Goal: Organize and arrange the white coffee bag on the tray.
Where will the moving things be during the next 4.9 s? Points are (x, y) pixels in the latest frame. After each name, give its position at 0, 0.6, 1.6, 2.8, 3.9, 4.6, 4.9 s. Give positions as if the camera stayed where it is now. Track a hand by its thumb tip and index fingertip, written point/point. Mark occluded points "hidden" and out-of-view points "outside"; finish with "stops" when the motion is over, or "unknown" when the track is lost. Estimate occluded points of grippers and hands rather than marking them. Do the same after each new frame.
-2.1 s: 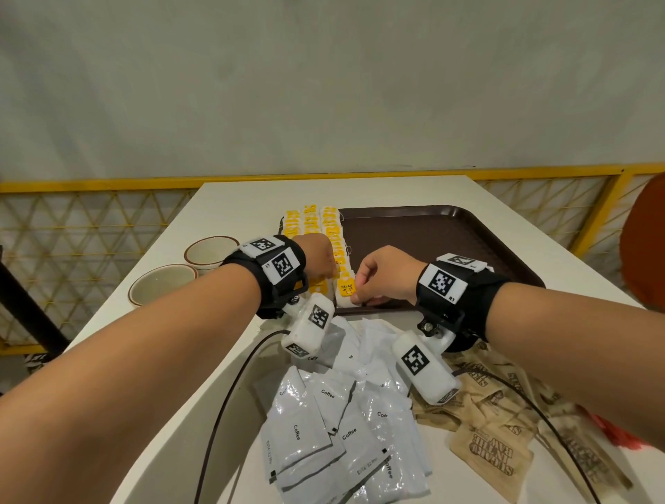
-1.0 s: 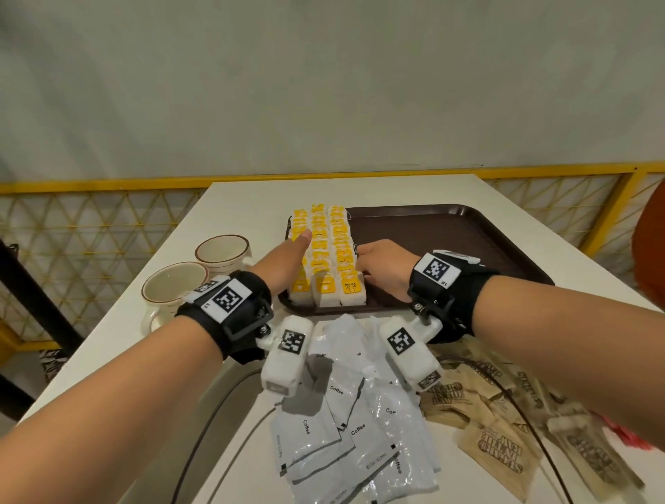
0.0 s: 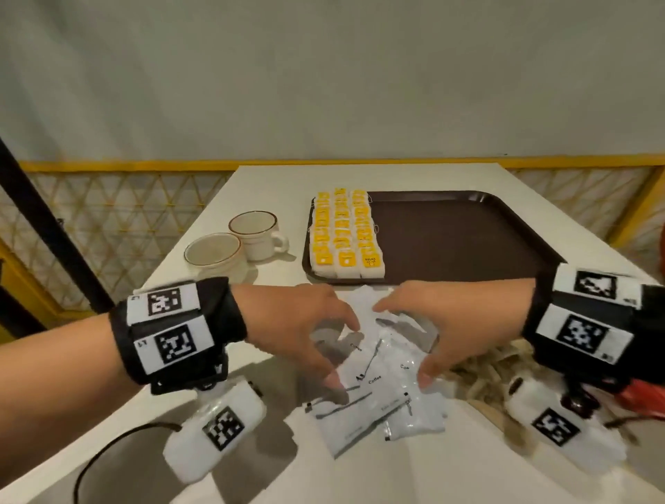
bunch of white coffee sachets: (374, 364) (357, 332) (386, 221) (408, 238) (417, 240) stops
left hand: (341, 377)/(362, 326) (333, 368)/(340, 341) (349, 250)/(354, 241) (367, 243)/(371, 212) (358, 234)/(356, 230) (334, 237)/(348, 230) (333, 240)/(348, 235)
right hand: (410, 377)/(367, 302) (385, 358)/(358, 307) (392, 234)/(382, 209) (397, 234)/(391, 222) (407, 238)/(408, 220) (412, 235)/(414, 219) (411, 235)/(414, 220)

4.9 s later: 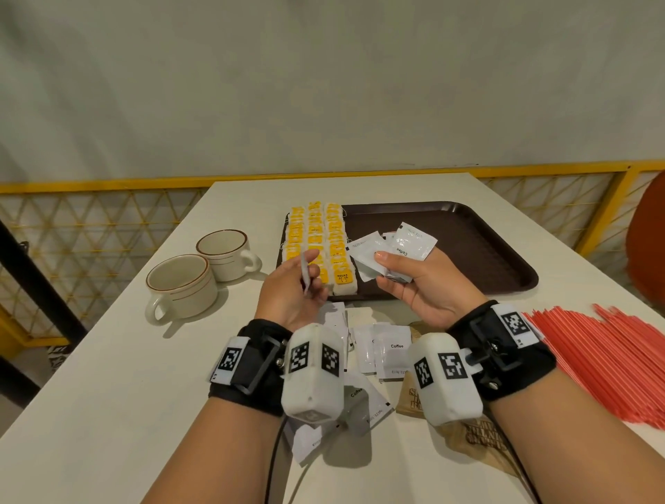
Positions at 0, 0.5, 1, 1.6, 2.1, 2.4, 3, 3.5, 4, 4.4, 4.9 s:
bunch of white coffee sachets: (392, 251) (377, 266) (369, 265) (375, 261) (377, 258) (367, 273) (386, 253) (367, 272) (358, 276) (350, 278) (358, 268)
left hand: (302, 260)/(318, 254) (364, 274)/(352, 275) (346, 264)/(343, 260) (345, 261)/(349, 263) (341, 261)/(346, 258) (333, 249)/(367, 274) (346, 258)/(352, 258) (344, 264)/(348, 258) (356, 260)/(343, 246) (348, 272)/(353, 261) (352, 247)/(349, 244)
right hand: (379, 253)/(381, 237) (365, 269)/(364, 250) (362, 265)/(367, 247) (370, 257)/(376, 245) (372, 255)/(372, 247) (371, 265)/(366, 253) (379, 252)/(381, 242) (361, 267)/(356, 263) (347, 292)/(346, 283) (354, 276)/(347, 258) (354, 269)/(364, 274)

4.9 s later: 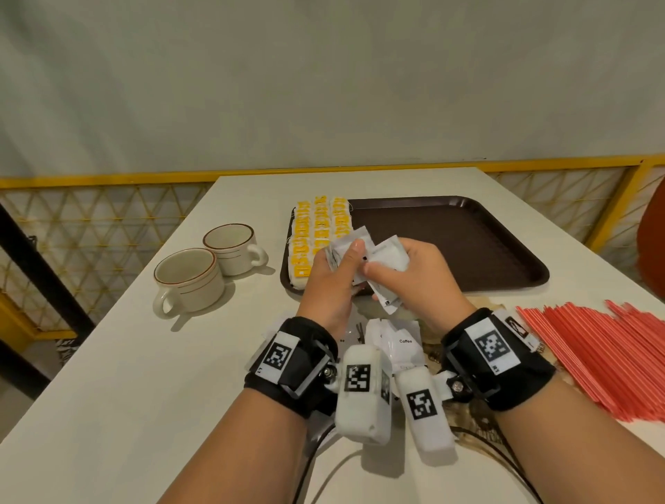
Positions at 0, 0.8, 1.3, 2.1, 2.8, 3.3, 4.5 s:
bunch of white coffee sachets: (366, 262) (361, 265) (351, 261) (354, 271) (342, 275) (343, 262) (340, 266)
left hand: (361, 241)/(357, 238) (340, 270)/(343, 242) (355, 252)/(350, 239) (370, 232)/(360, 253) (366, 254)/(363, 261) (357, 259)/(353, 246) (331, 232)/(352, 240)
right hand: (362, 263)/(372, 268) (390, 254)/(373, 241) (370, 256)/(370, 254) (367, 262)/(374, 268) (381, 247)/(381, 236) (376, 242)/(372, 236) (363, 261)/(366, 246)

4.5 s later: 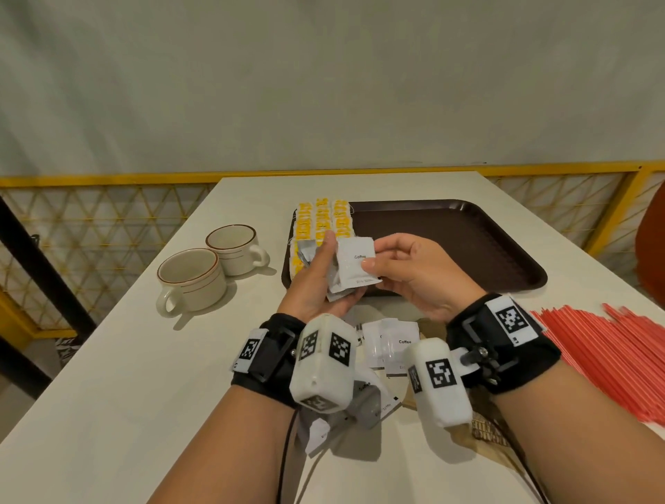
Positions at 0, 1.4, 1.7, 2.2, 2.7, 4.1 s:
bunch of white coffee sachets: (341, 267) (339, 268) (336, 259) (346, 265) (328, 259) (354, 179)
white coffee sachet: hidden hidden hidden hidden (364, 225) (363, 198)
left hand: (333, 234)/(353, 242) (341, 229)/(370, 256) (362, 254)/(367, 249) (374, 272)/(375, 256) (334, 225)/(355, 245) (352, 192)/(349, 185)
right hand: (364, 262)/(367, 248) (331, 305)/(314, 252) (335, 304)/(307, 238) (362, 255)/(350, 242) (368, 232)/(359, 226) (367, 206)/(368, 195)

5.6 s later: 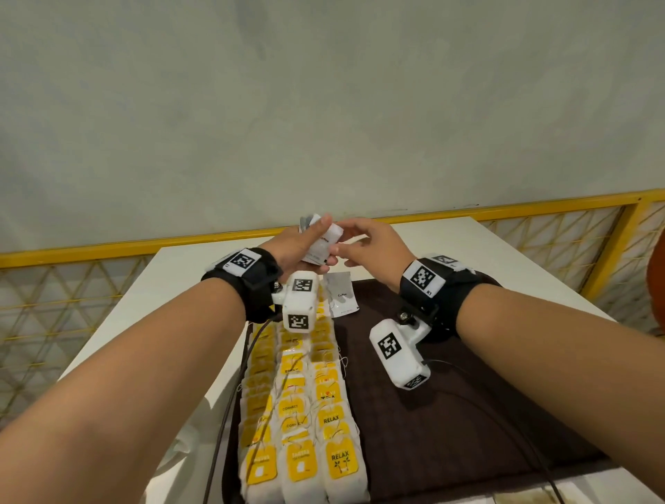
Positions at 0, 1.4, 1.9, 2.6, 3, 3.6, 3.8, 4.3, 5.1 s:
bunch of white coffee sachets: (320, 239) (327, 260) (334, 264) (333, 263) (332, 258) (314, 251) (309, 252) stops
white coffee sachet: (327, 239) (351, 302) (348, 309) stops
left hand: (333, 213)/(342, 238) (336, 280)/(325, 273) (336, 285)/(332, 278) (328, 279)/(325, 275) (328, 277)/(326, 270) (322, 273)/(314, 264) (318, 274)/(310, 265) stops
right hand: (333, 246)/(334, 230) (357, 304)/(355, 282) (348, 311)/(356, 291) (345, 310)/(353, 294) (346, 308)/(353, 293) (351, 299)/(359, 287) (349, 294)/(350, 282) (353, 297)/(349, 282) (354, 303)/(356, 282)

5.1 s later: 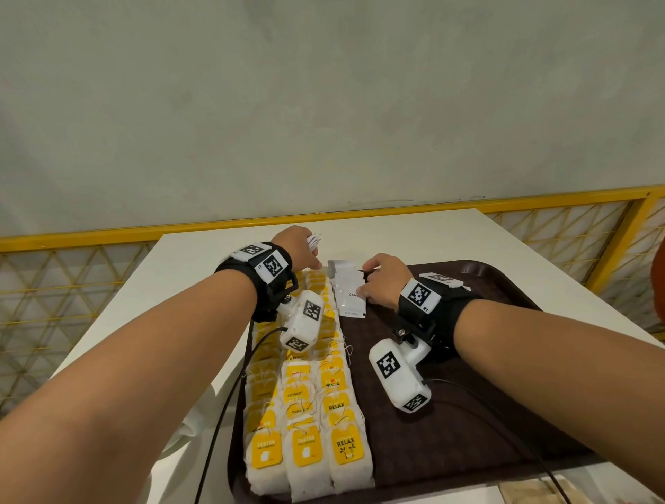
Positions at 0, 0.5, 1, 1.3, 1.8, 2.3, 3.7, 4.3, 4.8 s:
bunch of white coffee sachets: (314, 242) (318, 237) (335, 246) (330, 241) (331, 245) (333, 246) (347, 225) (341, 252) (348, 258)
white coffee sachet: hidden hidden hidden hidden hidden hidden (352, 223) (370, 289) (369, 318)
left hand: (321, 263)/(314, 256) (322, 258)/(318, 252) (335, 260)/(332, 257) (333, 256)/(326, 257) (334, 261)/(323, 258) (336, 257)/(324, 260) (344, 187)/(364, 230) (354, 265)/(349, 265) (354, 267)/(346, 278)
right hand: (359, 293)/(361, 272) (356, 290)/(358, 273) (354, 290)/(359, 273) (354, 292)/(359, 274) (354, 292)/(362, 274) (356, 289)/(361, 273) (348, 232)/(350, 231) (374, 294)/(375, 285) (367, 321)/(382, 312)

